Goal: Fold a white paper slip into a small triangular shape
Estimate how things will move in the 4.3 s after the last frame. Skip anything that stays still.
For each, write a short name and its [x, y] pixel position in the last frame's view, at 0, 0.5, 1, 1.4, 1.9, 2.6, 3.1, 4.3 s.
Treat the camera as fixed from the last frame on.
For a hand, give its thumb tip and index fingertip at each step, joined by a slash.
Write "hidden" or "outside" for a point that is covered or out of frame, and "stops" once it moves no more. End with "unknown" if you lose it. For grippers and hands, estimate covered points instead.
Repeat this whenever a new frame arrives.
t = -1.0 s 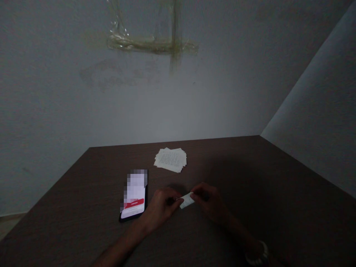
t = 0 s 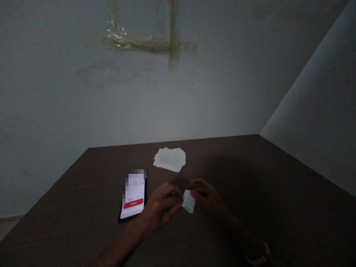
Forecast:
left hand: [182, 204]/[186, 204] [184, 202]/[183, 206] [185, 197]/[183, 201] [185, 196]/[182, 199] [185, 196]/[183, 200] [184, 196]/[183, 197] [184, 197]/[184, 200] [184, 198]/[184, 201]
right hand: [191, 192]/[191, 186] [189, 198]/[186, 194] [189, 194]/[188, 195] [189, 195]/[189, 195] [190, 196]/[189, 196] [189, 196]/[189, 197] [189, 197]/[190, 199] [191, 196]/[193, 200]

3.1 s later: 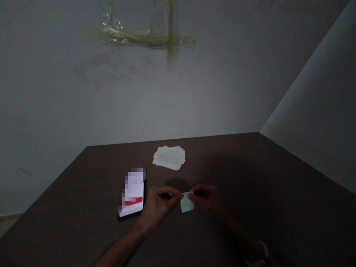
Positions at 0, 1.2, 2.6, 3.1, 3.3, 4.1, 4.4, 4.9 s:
white printed paper slip: [187, 202] [188, 204] [179, 206] [180, 207] [180, 207] [182, 203] stops
left hand: [183, 195]/[183, 198] [184, 196]/[183, 199] [175, 197]/[178, 197] [177, 205]/[178, 199] [177, 205]/[175, 202] [177, 204]/[175, 200] [177, 199]/[173, 203] [176, 197]/[175, 201]
right hand: [188, 195]/[189, 197] [190, 194]/[192, 198] [184, 197]/[183, 199] [185, 200]/[182, 199] [185, 199]/[182, 199] [185, 195]/[183, 196] stops

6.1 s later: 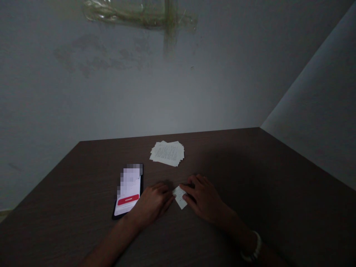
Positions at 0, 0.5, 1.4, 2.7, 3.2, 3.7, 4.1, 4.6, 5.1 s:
white printed paper slip: [180, 197] [182, 201] [185, 199] [185, 197] [184, 197] [186, 199] [181, 195] [182, 190] [184, 194]
left hand: [174, 197]/[170, 201] [173, 197]/[178, 195] [175, 202]/[178, 195] [177, 204]/[179, 193] [177, 199]/[179, 194] [176, 200]/[176, 197] [175, 191]/[175, 195] [175, 189]/[175, 192] [175, 192]/[177, 184]
right hand: [185, 196]/[179, 186] [187, 197]/[180, 194] [192, 197]/[180, 192] [191, 205]/[188, 193] [191, 203]/[188, 196] [192, 190]/[190, 191] [192, 193]/[189, 192] [194, 190]/[188, 185] [193, 187]/[192, 183]

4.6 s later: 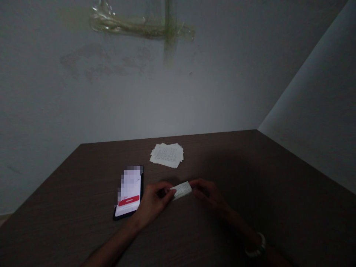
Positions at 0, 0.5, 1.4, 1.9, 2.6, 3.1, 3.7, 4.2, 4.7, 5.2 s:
white printed paper slip: [181, 191] [184, 195] [185, 197] stops
left hand: [175, 190]/[175, 193] [175, 193]/[177, 184] [176, 208]/[176, 211] [176, 213]/[180, 211] [176, 214]/[181, 211] [175, 212]/[178, 214] [177, 205]/[180, 204] [177, 199]/[176, 200] [178, 198]/[177, 200] [178, 196]/[178, 199]
right hand: [193, 191]/[188, 186] [193, 188]/[192, 184] [190, 196]/[188, 197] [191, 205]/[186, 196] [192, 206]/[187, 195] [191, 206]/[185, 191] [189, 207]/[185, 192] stops

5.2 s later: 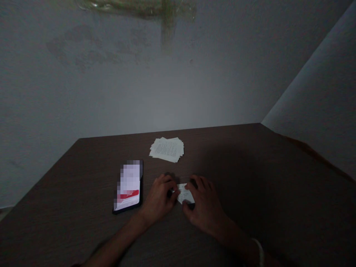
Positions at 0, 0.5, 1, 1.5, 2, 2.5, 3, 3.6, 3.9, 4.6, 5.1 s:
white printed paper slip: [185, 194] [184, 194] [185, 192] [185, 193] [182, 193] [183, 193] [182, 192] [182, 192] [182, 192] [180, 192] [182, 187]
left hand: [178, 191]/[178, 194] [177, 191]/[177, 192] [176, 192]/[178, 193] [177, 192]/[177, 193] [177, 192]/[178, 194] [177, 191]/[177, 191] [174, 191]/[178, 192] [179, 199]/[175, 191] [177, 199]/[176, 190] [165, 187]/[171, 189] [168, 196]/[175, 194]
right hand: [186, 201]/[185, 189] [187, 202]/[185, 189] [183, 197]/[186, 189] [186, 203]/[186, 188] [188, 199]/[182, 203] [190, 204]/[183, 208] [189, 205]/[184, 208] [190, 205]/[184, 208] [190, 205]/[184, 209] [190, 205]/[185, 208] [193, 200]/[188, 201]

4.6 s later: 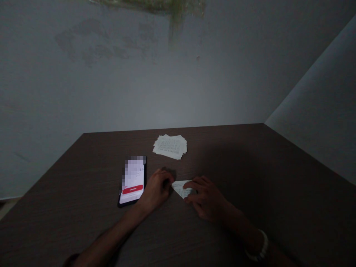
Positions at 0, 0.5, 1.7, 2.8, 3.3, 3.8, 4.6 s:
white printed paper slip: [182, 188] [185, 183] [183, 181] [183, 181] [186, 183] stops
left hand: [168, 183]/[174, 185] [171, 192]/[178, 190] [171, 193]/[177, 189] [172, 192]/[175, 191] [172, 192]/[176, 189] [172, 192]/[177, 186] [175, 201]/[186, 194]
right hand: [193, 201]/[188, 204] [196, 197]/[191, 197] [190, 199]/[178, 190] [189, 196]/[177, 189] [198, 198]/[190, 200] [204, 190]/[192, 181] [197, 191]/[190, 190]

